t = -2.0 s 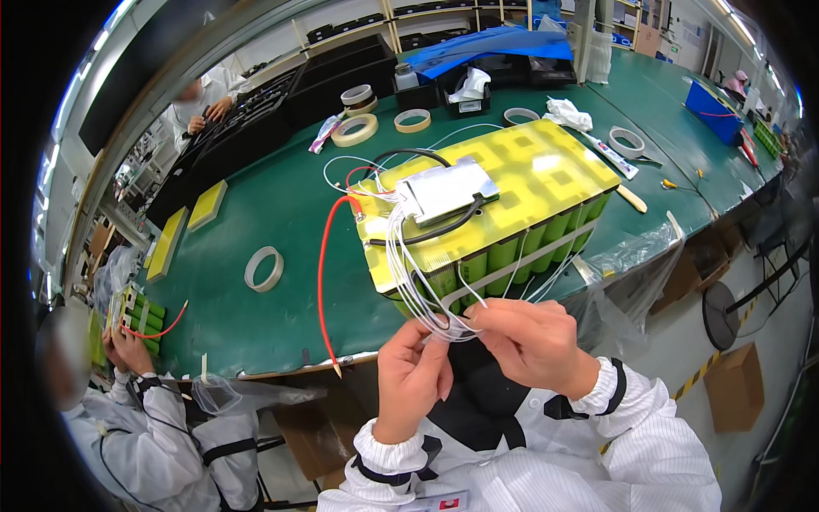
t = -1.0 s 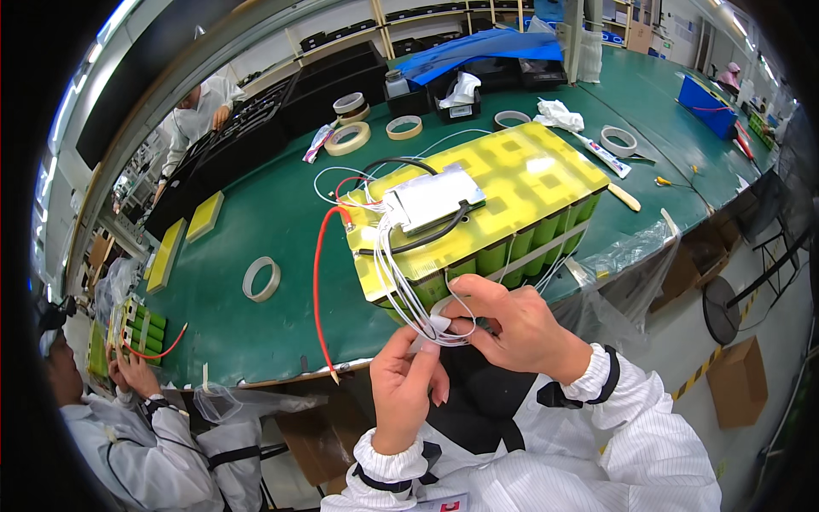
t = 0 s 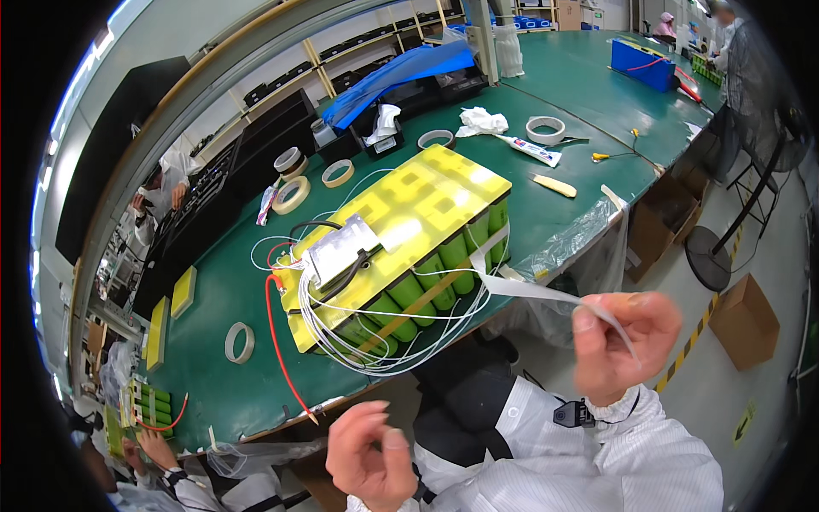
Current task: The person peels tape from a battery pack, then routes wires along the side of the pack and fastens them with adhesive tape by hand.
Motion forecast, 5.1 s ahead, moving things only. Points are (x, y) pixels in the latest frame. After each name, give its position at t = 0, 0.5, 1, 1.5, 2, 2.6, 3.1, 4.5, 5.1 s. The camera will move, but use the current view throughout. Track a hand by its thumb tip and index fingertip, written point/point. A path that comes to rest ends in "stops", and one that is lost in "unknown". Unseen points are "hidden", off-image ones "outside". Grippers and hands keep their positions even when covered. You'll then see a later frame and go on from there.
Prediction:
white tape backing strip: (514, 288) (459, 296) (455, 289) (539, 249) (634, 180) (550, 294) hidden hidden hidden
left hand: (386, 429)/(365, 404) (424, 386)/(401, 351) (406, 389)/(411, 368) (392, 396)/(381, 358) (395, 425)/(391, 400) (397, 439)/(398, 426) (399, 460)/(401, 459) (307, 430)/(300, 426) (372, 379)/(355, 364)
right hand: (580, 316)/(618, 295) (515, 289)/(506, 276) (458, 299)/(448, 313) (550, 233)/(557, 250) (641, 170)/(636, 189) (565, 295)/(576, 292) (570, 423)/(565, 421) (591, 272)/(584, 272) (503, 271)/(514, 253)

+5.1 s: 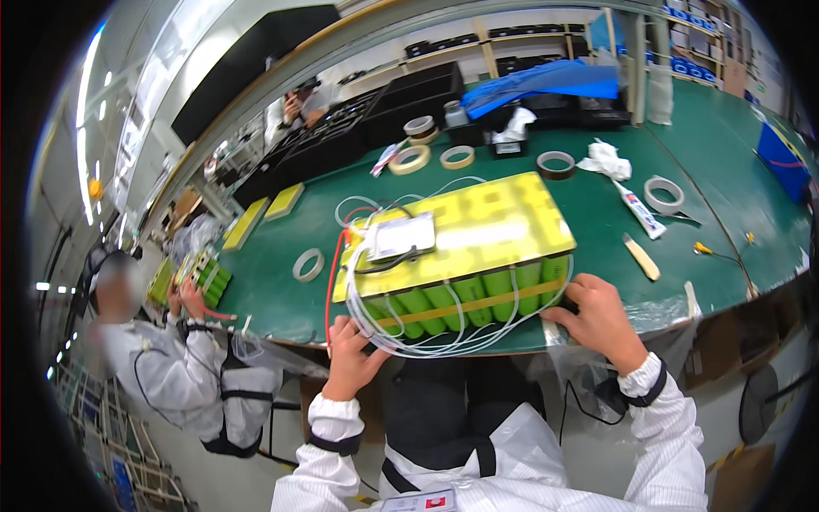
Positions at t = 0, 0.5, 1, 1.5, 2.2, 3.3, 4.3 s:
left hand: (393, 348)/(386, 329) (398, 345)/(383, 330) (374, 336)/(377, 327) (399, 337)/(394, 325) (385, 334)/(383, 329) (391, 335)/(379, 322) (402, 343)/(395, 327)
right hand: (549, 316)/(568, 305) (563, 310)/(573, 295) (450, 324)/(420, 315) (445, 329)/(418, 313) (444, 334)/(429, 319) (458, 324)/(453, 321) (381, 286)/(388, 271)

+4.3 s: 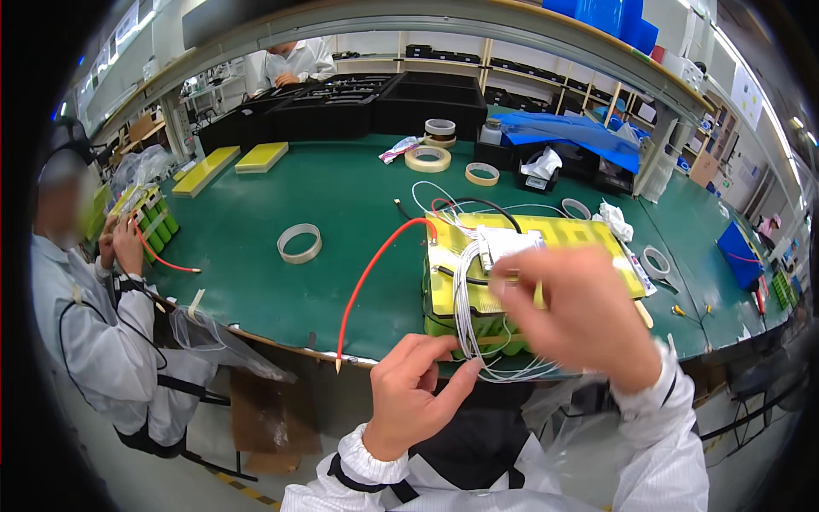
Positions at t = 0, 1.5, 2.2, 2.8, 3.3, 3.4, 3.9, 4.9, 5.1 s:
bundle of white wires: (465, 326) (489, 326) (496, 323) (507, 315) (507, 313) (508, 314) (516, 320) (525, 323) (522, 323)
thin black wire: hidden (441, 324) (449, 335) (442, 347) (444, 321) (445, 319) (435, 320) (440, 335) (439, 335)
left hand: (465, 364)/(456, 345) (440, 355)/(452, 340) (461, 360)/(454, 351) (444, 367)/(441, 357) (435, 331)/(433, 323) (438, 331)/(436, 324) (429, 329)/(430, 312) (433, 335)/(434, 324) (436, 341)/(432, 328)
right hand: (496, 300)/(496, 283) (491, 215)/(486, 190) (488, 214)/(491, 194) (472, 340)/(502, 329) (475, 346)/(514, 328) (474, 348)/(513, 330) (483, 356)/(506, 333) (488, 357)/(498, 355) (488, 356)/(496, 354)

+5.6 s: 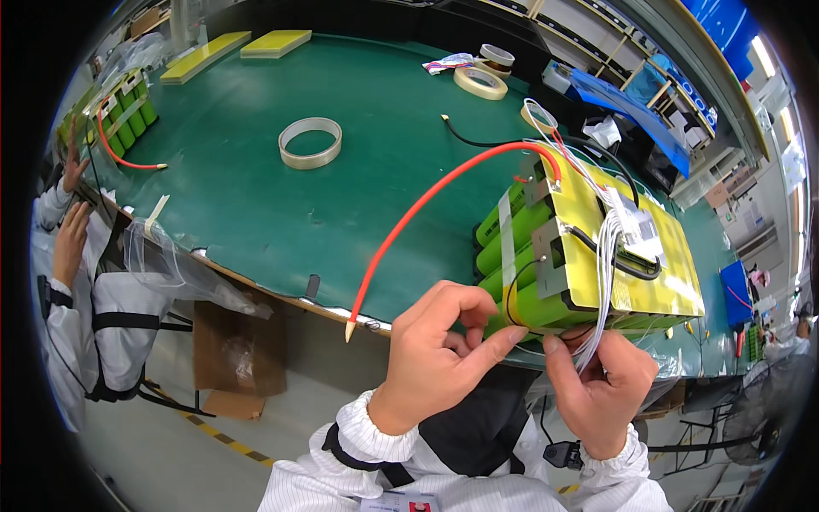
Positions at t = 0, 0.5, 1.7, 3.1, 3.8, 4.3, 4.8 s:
bundle of white wires: (601, 314) (614, 312) (596, 320) (603, 335) stops
cream utility knife: hidden hidden hidden (643, 309) (235, 151) hidden hidden
thin black wire: (512, 317) (524, 329) (490, 322) hidden hidden (481, 278) (499, 309)
left hand: (510, 332)/(485, 308) (523, 336)/(498, 320) (488, 331)/(480, 315) (412, 321)/(409, 317) (482, 299)/(476, 278) (467, 288)/(465, 281) (495, 311)/(494, 299)
right hand: (550, 342)/(566, 340) (560, 346)/(574, 348) (545, 348)/(564, 340) (639, 320)/(645, 324) (256, 160)/(260, 171) (234, 342)/(235, 318) (532, 366)/(575, 340)

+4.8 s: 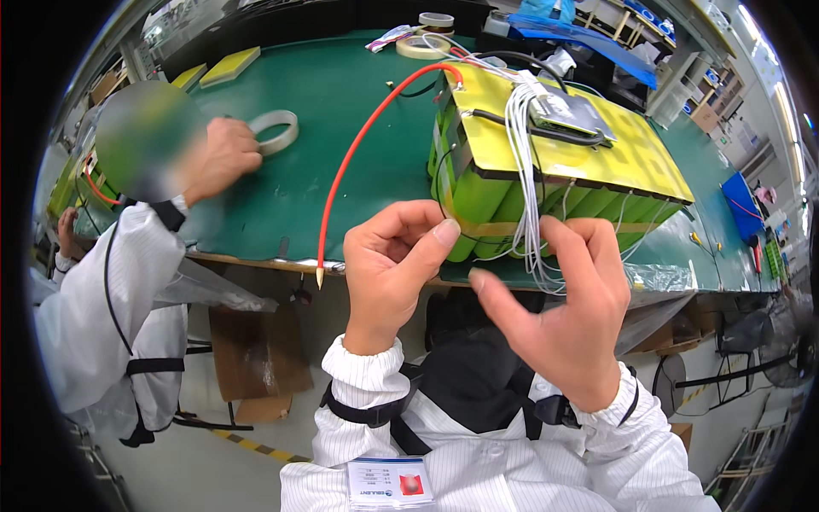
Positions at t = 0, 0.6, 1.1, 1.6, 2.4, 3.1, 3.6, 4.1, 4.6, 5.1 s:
bundle of white wires: (531, 224) (538, 199) (541, 204) (537, 207) (530, 217) (486, 220) (505, 221) (541, 205) stops
thin black wire: (450, 223) (447, 216) (448, 217) (451, 218) (452, 223) (421, 229) (439, 226) (453, 235) (443, 228) (445, 227)
left hand: (445, 224)/(445, 216) (448, 223)/(444, 208) (445, 222)/(436, 209) (459, 225)/(433, 201) (481, 235)/(413, 165) (445, 233)/(381, 178) (437, 231)/(433, 231) (457, 246)/(449, 242) (452, 240)/(444, 234) (452, 240)/(440, 229)
right hand: (501, 274)/(536, 235) (507, 244)/(524, 230) (507, 236)/(522, 226) (504, 236)/(521, 225) (516, 254)/(528, 244) (494, 253)/(522, 225) (505, 249)/(513, 235) (520, 252)/(527, 238) stops

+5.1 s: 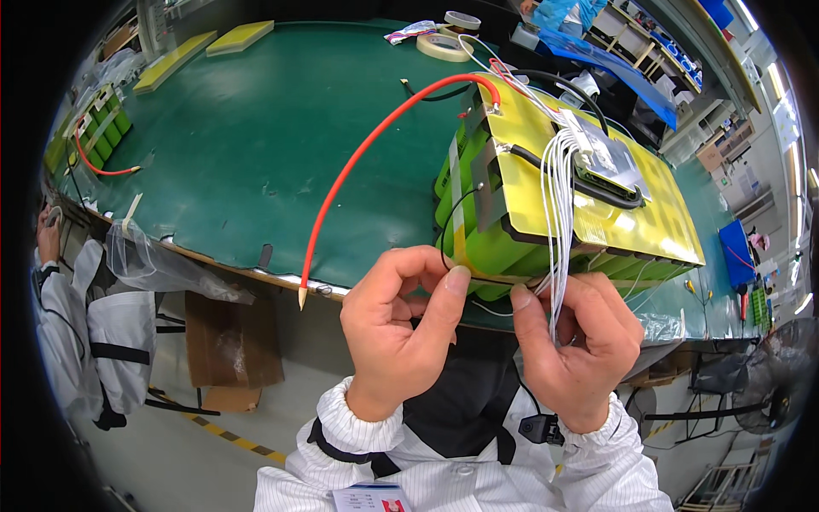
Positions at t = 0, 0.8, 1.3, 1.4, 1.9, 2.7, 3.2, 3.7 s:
bundle of white wires: (561, 256) (554, 268) (553, 268) (551, 268) (541, 275) (484, 269) (463, 266) (489, 261)
thin black wire: (454, 269) (449, 267) (447, 249) (447, 249) (454, 272) (429, 258) (432, 255) (458, 254)
left hand: (457, 279)/(446, 264) (446, 278)/(441, 263) (448, 258)/(443, 245) (449, 257)/(441, 241) (483, 286)/(419, 219) (444, 280)/(369, 198) (439, 296)/(377, 232) (513, 292)/(487, 280)
right hand: (522, 298)/(540, 283) (525, 305)/(538, 287) (523, 302)/(538, 284) (521, 301)/(537, 285) (513, 299)/(533, 293) (498, 309)/(524, 285) (483, 309)/(503, 301) (639, 196)/(637, 153)

